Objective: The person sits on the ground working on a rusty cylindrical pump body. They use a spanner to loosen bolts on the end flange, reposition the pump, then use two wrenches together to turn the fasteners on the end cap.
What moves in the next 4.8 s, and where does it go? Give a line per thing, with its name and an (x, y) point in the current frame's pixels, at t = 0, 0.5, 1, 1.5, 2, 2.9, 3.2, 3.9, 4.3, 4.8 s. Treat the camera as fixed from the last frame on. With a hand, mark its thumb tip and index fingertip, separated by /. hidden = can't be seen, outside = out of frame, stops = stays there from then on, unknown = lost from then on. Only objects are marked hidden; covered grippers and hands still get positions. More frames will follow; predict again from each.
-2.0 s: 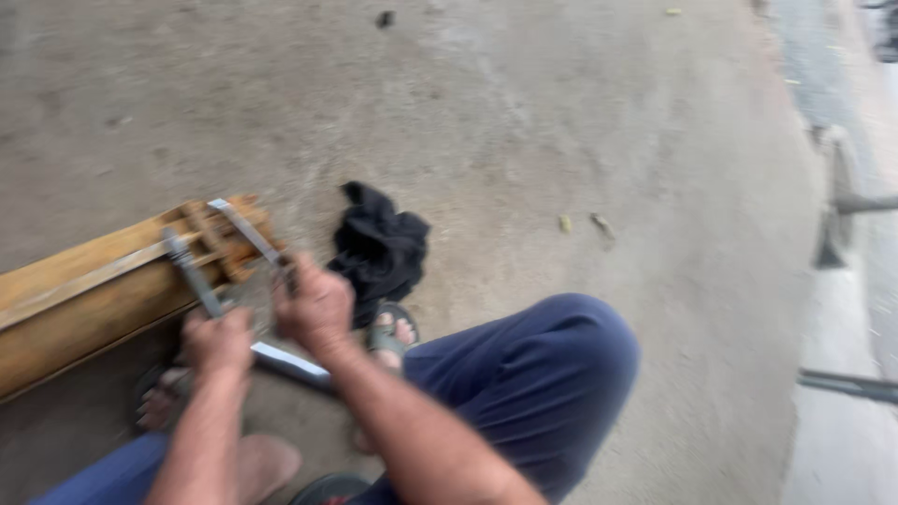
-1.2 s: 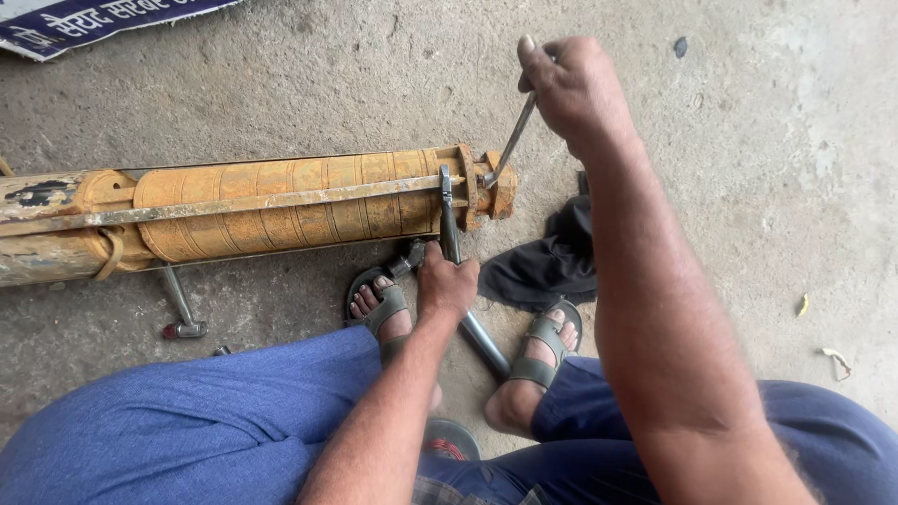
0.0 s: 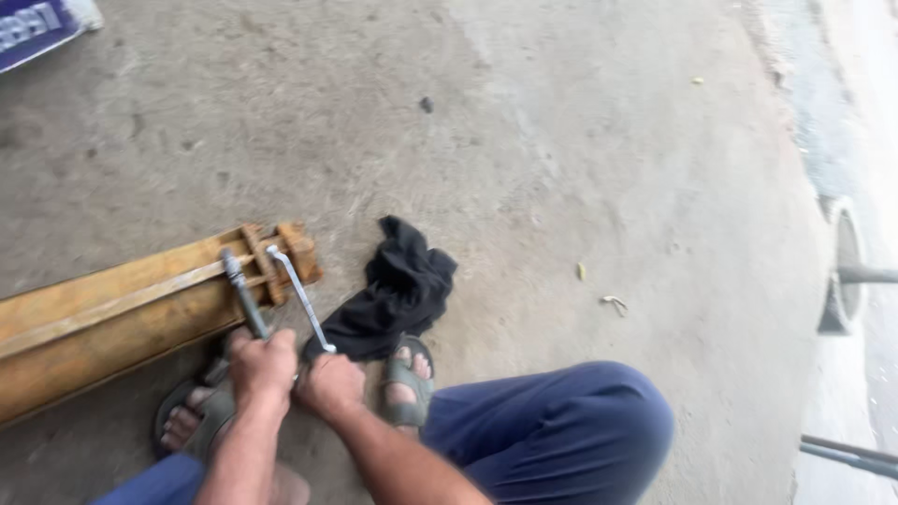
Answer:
silver ring spanner: (303, 299) (297, 289) (297, 285) (306, 296) (301, 239) (301, 196) (300, 184) (274, 182) (255, 187) (291, 206)
locking pliers: (247, 302) (240, 298) (238, 288) (232, 282) (240, 281) (239, 319) (249, 316) stops
left hand: (285, 333)/(263, 335) (280, 336)/(265, 335) (280, 326)/(277, 332) (274, 314)/(273, 322) (274, 314)/(258, 323) (278, 354)/(259, 350) (281, 351)/(259, 352) (280, 355)/(262, 353) (280, 354)/(260, 351) (284, 345)/(251, 349)
right hand: (307, 369)/(326, 370) (293, 301)/(309, 303) (290, 301)/(297, 307) (297, 325)/(313, 298) (298, 254)/(294, 230) (290, 173)/(287, 204) (291, 167)/(295, 200) (261, 166)/(269, 196) (236, 168)/(250, 200) (267, 210)/(280, 206)

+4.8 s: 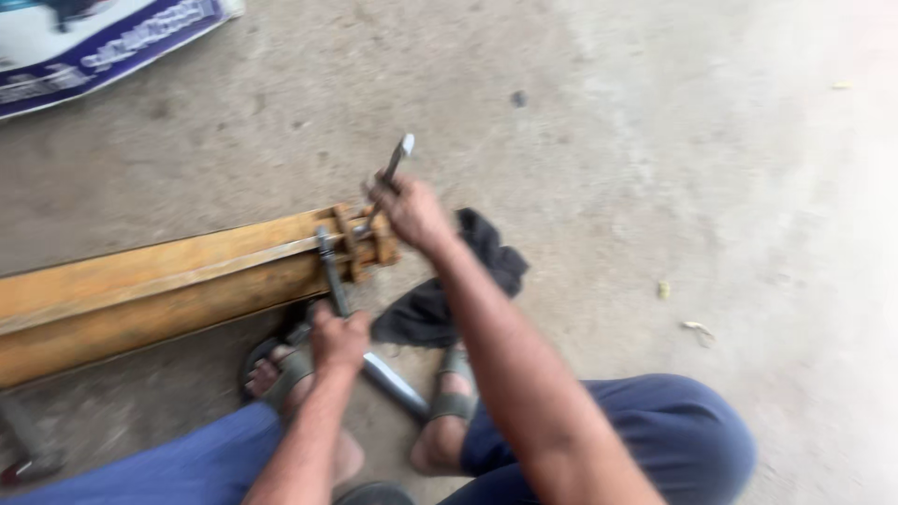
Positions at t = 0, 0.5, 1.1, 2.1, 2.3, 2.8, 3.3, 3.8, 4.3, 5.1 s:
silver ring spanner: (384, 185) (392, 291) (412, 298) (371, 307) (386, 325) (408, 241) (318, 177) (339, 161) (361, 266) (367, 277)
right hand: (365, 187)/(375, 184) (385, 327)/(384, 316) (379, 318)/(376, 319) (389, 275)/(401, 275) (407, 263)/(419, 275) (453, 199)/(442, 221) (377, 135)/(374, 157) (360, 127)/(357, 151) (412, 322)/(403, 311) (362, 303)/(368, 289)

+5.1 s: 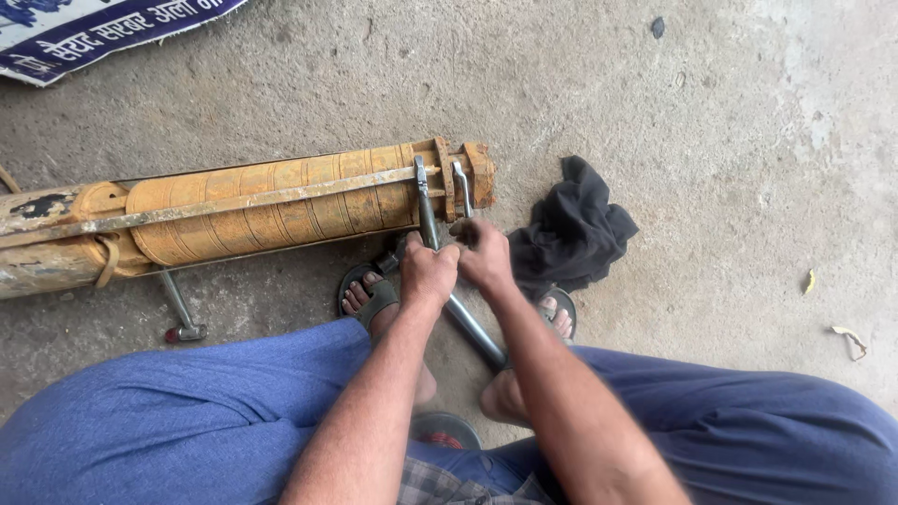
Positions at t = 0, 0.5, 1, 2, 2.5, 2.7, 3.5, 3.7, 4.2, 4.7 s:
silver ring spanner: (467, 208) (463, 209) (494, 195) (522, 219) stops
right hand: (453, 243)/(461, 230) (465, 217)/(474, 222) (499, 186)/(517, 176) (463, 167)/(458, 164) (463, 167)/(463, 160) (462, 166)/(460, 166) (507, 157)/(516, 151) (530, 206)/(536, 199) (532, 168)/(538, 164) (461, 176)/(455, 156)

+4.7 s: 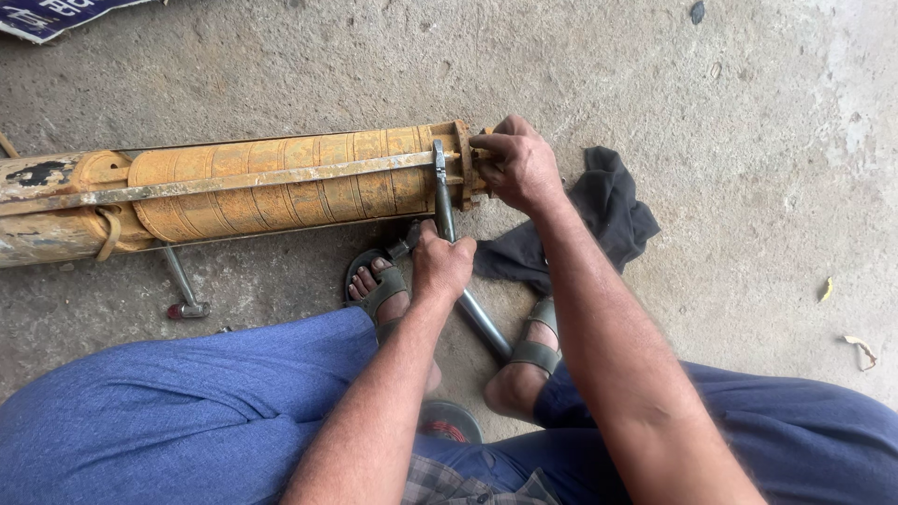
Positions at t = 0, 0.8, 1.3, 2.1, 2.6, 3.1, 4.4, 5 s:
locking pliers: (443, 199) (440, 198) (441, 196) (431, 151) (432, 158) (433, 209) (454, 219) (453, 219)
large steel-handled hammer: (473, 310) (473, 310) (473, 310) (473, 310) (473, 310) (473, 310) (463, 315) (418, 235)
left hand: (465, 245)/(448, 235) (466, 244)/(445, 234) (465, 245)/(436, 229) (445, 184)/(427, 190) (454, 183)/(449, 201) (452, 236)/(443, 244) (473, 223)/(457, 234) (468, 229)/(454, 242)
right hand: (479, 162)/(474, 141) (475, 156)/(473, 147) (487, 155)/(491, 146) (524, 173)/(540, 166) (448, 197)/(435, 211) (450, 258)/(443, 255) (465, 284)/(472, 287) (454, 300)/(465, 300)

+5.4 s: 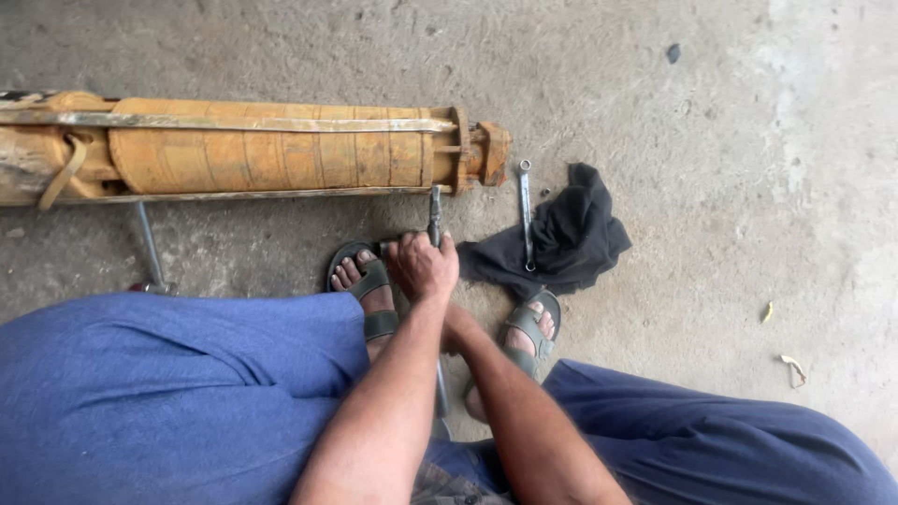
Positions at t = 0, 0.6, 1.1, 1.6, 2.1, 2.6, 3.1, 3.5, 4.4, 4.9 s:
silver ring spanner: (526, 215) (526, 215) (526, 215) (523, 211) (534, 187) (506, 223) (479, 225) (495, 200) (482, 210) (490, 202)
locking pliers: (435, 219) (437, 218) (438, 219) (439, 222) (445, 219) (447, 217) (447, 215) (447, 215) (450, 217) (456, 220)
large steel-handled hammer: (441, 372) (454, 359) stops
left hand: (449, 235)/(434, 245) (447, 226)/(434, 231) (452, 222)/(434, 239) (453, 236)/(429, 231) (456, 240)/(435, 229) (456, 238)/(440, 228) (456, 236)/(437, 223) (456, 239)/(436, 221) (459, 240)/(439, 225) (463, 242)/(445, 226)
right hand: (414, 335)/(423, 326) (451, 353)/(476, 343) (539, 235)/(550, 241) (523, 247)/(542, 235) (536, 209)/(543, 224) (530, 231)/(543, 245) (488, 255)/(508, 256) (512, 214)/(522, 212) (504, 238)/(506, 233) (525, 234)/(515, 235)

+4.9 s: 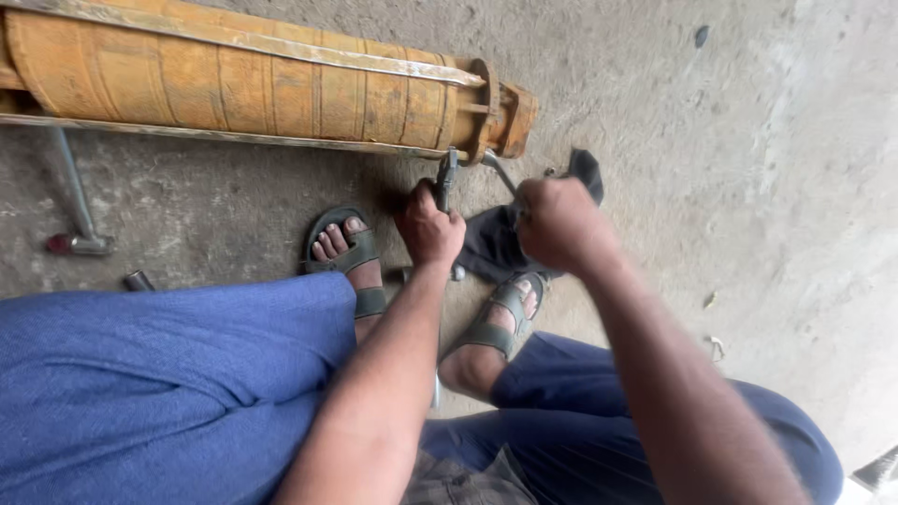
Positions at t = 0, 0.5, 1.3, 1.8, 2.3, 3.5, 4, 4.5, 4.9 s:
silver ring spanner: (512, 189) (507, 186) (512, 192) (507, 200) (486, 209) (470, 192) (475, 190) (487, 192) (510, 172)
locking pliers: (446, 184) (451, 181) (449, 170) (445, 172) (445, 183) (432, 167) stops
left hand: (451, 208)/(433, 189) (452, 203)/(431, 182) (459, 187)/(442, 179) (455, 195)/(443, 184) (461, 192)/(440, 189) (450, 190)/(428, 184) stops
right hand: (532, 220)/(519, 218) (528, 214)/(521, 211) (502, 217)/(510, 237) (501, 223)/(509, 232) (475, 233)/(494, 223) (451, 198)/(471, 186) (464, 196)/(470, 191) (482, 203)/(484, 197) (503, 175)/(507, 185)

